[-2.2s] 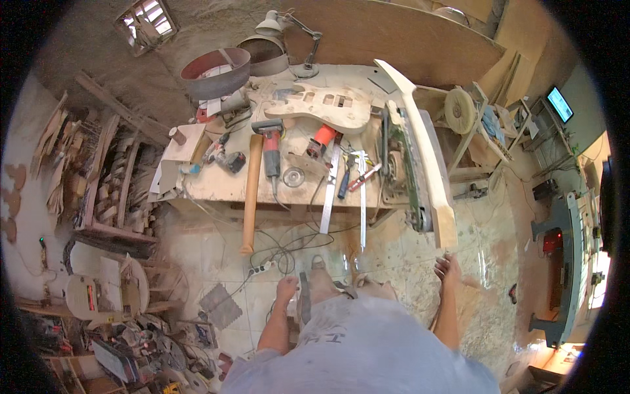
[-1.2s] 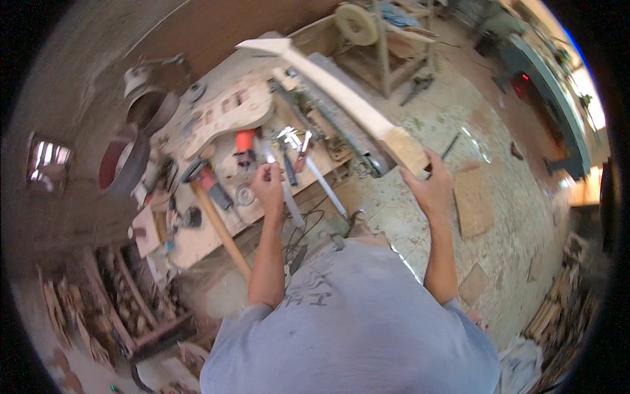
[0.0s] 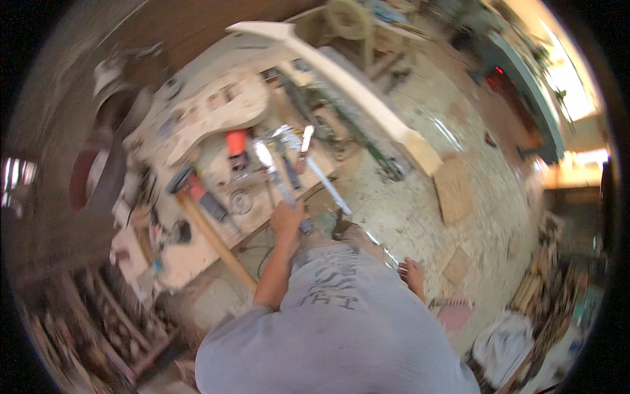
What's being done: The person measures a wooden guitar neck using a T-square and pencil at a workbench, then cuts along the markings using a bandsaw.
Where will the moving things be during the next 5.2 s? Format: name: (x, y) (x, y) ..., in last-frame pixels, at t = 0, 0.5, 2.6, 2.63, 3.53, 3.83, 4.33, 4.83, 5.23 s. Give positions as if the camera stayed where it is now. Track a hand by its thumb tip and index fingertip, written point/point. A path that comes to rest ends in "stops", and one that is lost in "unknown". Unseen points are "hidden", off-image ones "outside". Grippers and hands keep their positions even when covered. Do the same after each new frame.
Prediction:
long steel ruler: (279, 183) (287, 179) (423, 181) (422, 181) (415, 180) stops
black pencil: (426, 202) (410, 231) (412, 217) (411, 217) (453, 223) (448, 226) (456, 186) (452, 179) (452, 177)
left hand: (301, 201)/(287, 207) (300, 207)/(303, 209) (422, 160)/(436, 141) (421, 162)/(436, 142) (413, 175)/(438, 145) stops
right hand: (408, 258)/(402, 261) (392, 232)/(389, 230) (389, 205)/(390, 199) (389, 205)/(390, 199) (426, 224)/(443, 204) (454, 216)/(462, 195) (459, 176)/(449, 176) (453, 169)/(447, 172) (452, 168)/(446, 170)

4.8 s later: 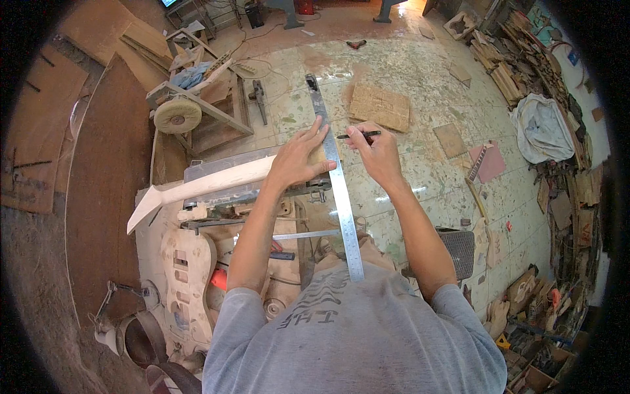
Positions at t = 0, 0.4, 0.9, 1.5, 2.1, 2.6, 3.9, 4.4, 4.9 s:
long steel ruler: (338, 177) (337, 178) (336, 178) (336, 178) (338, 163) (354, 151) (330, 165) stops
black pencil: (359, 135) (357, 135) (356, 136) (359, 152) (364, 189) (377, 199) (349, 223) (387, 191) (370, 166)
left hand: (336, 170)/(325, 126) (335, 170)/(325, 126) (335, 170)/(326, 126) (334, 169)/(325, 126) (320, 171)/(310, 131) (313, 163)/(309, 148) (335, 175)/(330, 131) stops
right hand: (350, 130)/(351, 134) (348, 131)/(348, 135) (346, 133)/(347, 135) (350, 147)/(351, 150) (346, 188)/(342, 195) (361, 194)/(357, 204) (338, 217)/(335, 229) (394, 178)/(375, 186) (362, 158)/(359, 154)

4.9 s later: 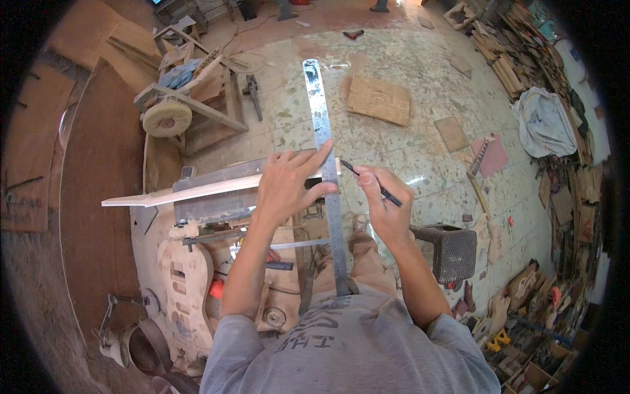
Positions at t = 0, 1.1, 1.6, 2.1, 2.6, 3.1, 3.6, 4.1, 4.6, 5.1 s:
wooden guitar neck: (222, 186) (222, 186) (222, 186) (216, 182) (214, 183) (225, 197) (223, 193) (227, 198) stops
long steel ruler: (330, 177) (330, 178) (370, 164) (428, 187) (409, 189) (396, 189) (374, 189) (338, 206) stops
black pencil: (372, 183) (376, 197) (382, 224) (433, 223) (419, 227) (411, 230) (393, 219) (355, 229) (375, 213) (364, 175)
left hand: (335, 191)/(330, 140) (334, 191)/(330, 140) (329, 186)/(310, 130) (314, 168)/(315, 140) (317, 170)/(315, 148) (316, 197)/(308, 161) (314, 174)/(303, 148) (325, 179)/(315, 144) (332, 181)/(320, 145) (331, 181)/(319, 143)
right hand: (364, 175)/(360, 169) (362, 188)/(363, 181) (365, 214)/(364, 214) (423, 209)/(419, 211) (408, 215)/(405, 214) (398, 217)/(395, 216) (380, 214)/(376, 202) (344, 229)/(340, 213) (363, 210)/(360, 196) (358, 174)/(349, 162)

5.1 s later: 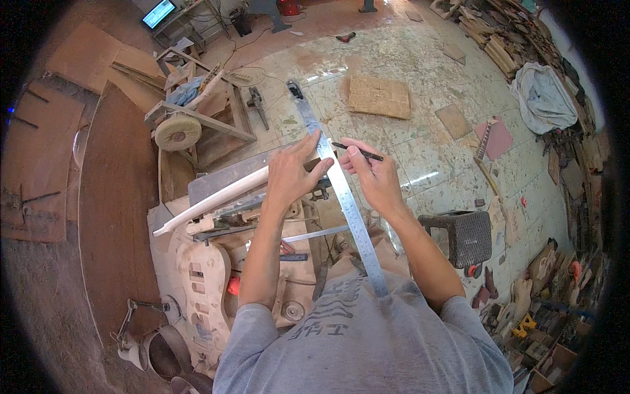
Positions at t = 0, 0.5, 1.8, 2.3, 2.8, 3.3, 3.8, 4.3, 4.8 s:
long steel ruler: (341, 187) (341, 187) (420, 169) (403, 179) (387, 165) stops
black pencil: (358, 152) (356, 147) (438, 199) (426, 213) (416, 204) stops
left hand: (331, 163)/(316, 131) (331, 162)/(317, 131) (305, 153)/(302, 142) (310, 154)/(301, 133) (319, 187)/(309, 150) stops
right hand: (352, 150)/(344, 142) (350, 146)/(342, 140) (421, 195)/(421, 188) (409, 207)/(410, 204) (397, 196)/(399, 196) stops

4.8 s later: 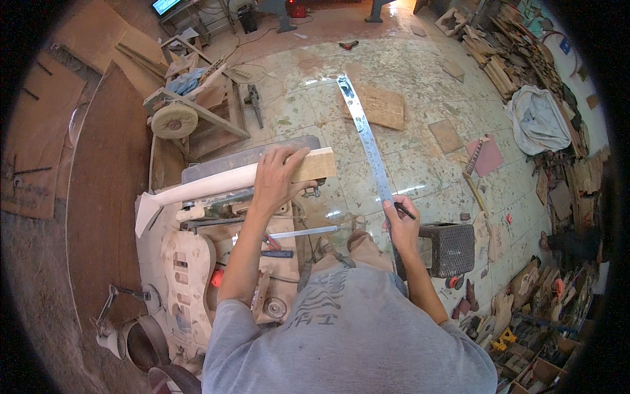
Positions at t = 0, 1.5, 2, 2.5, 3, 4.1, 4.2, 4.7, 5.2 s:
wooden guitar neck: (231, 179) (228, 181) (230, 179) (196, 194) (222, 228) (365, 322) (368, 324) (404, 345) (402, 354)
long steel ruler: (379, 174) (382, 173) (380, 170) (324, 124) (243, 172) (270, 182) stops
black pencil: (404, 210) (407, 206) (404, 197) (372, 166) (273, 161) (262, 162) (262, 162) (256, 164) hidden
left hand: (314, 185)/(306, 149) (275, 188)/(269, 156) (269, 185)/(265, 159) (234, 175)/(227, 129) (239, 238)/(199, 216) (360, 310)/(342, 334) (363, 313)/(346, 337) (392, 346)/(386, 362) (396, 351)/(393, 367)
right hand: (386, 201)/(387, 201) (389, 197)/(391, 198) (385, 191)/(387, 191) (356, 169)/(362, 158) (279, 172)/(269, 161) (261, 144)/(239, 152) (260, 143)/(238, 151) (251, 162)/(236, 155) (262, 186)/(244, 178)

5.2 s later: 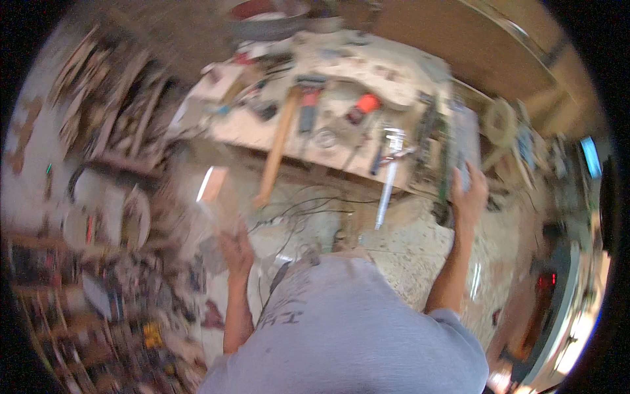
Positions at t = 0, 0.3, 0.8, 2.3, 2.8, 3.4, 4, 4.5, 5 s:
wooden guitar neck: (232, 231) (210, 237) (171, 270) (131, 190) (130, 183) (132, 180) (135, 181) (140, 171) (140, 169)
left hand: (240, 227)/(222, 217) (199, 226)/(174, 226) (144, 271)/(136, 285) (122, 214)/(129, 207) (120, 213)/(128, 211) (122, 217)/(130, 213) (121, 225)/(129, 225) (110, 244)/(112, 247) (119, 251)/(120, 257)
right hand: (457, 171)/(467, 159) (368, 177)/(369, 169) (255, 189)/(256, 185) (134, 182)/(135, 180) (136, 169)/(136, 166) (138, 165)/(139, 167) (135, 166)/(136, 168) (139, 162)/(142, 161) (140, 160)/(141, 161)

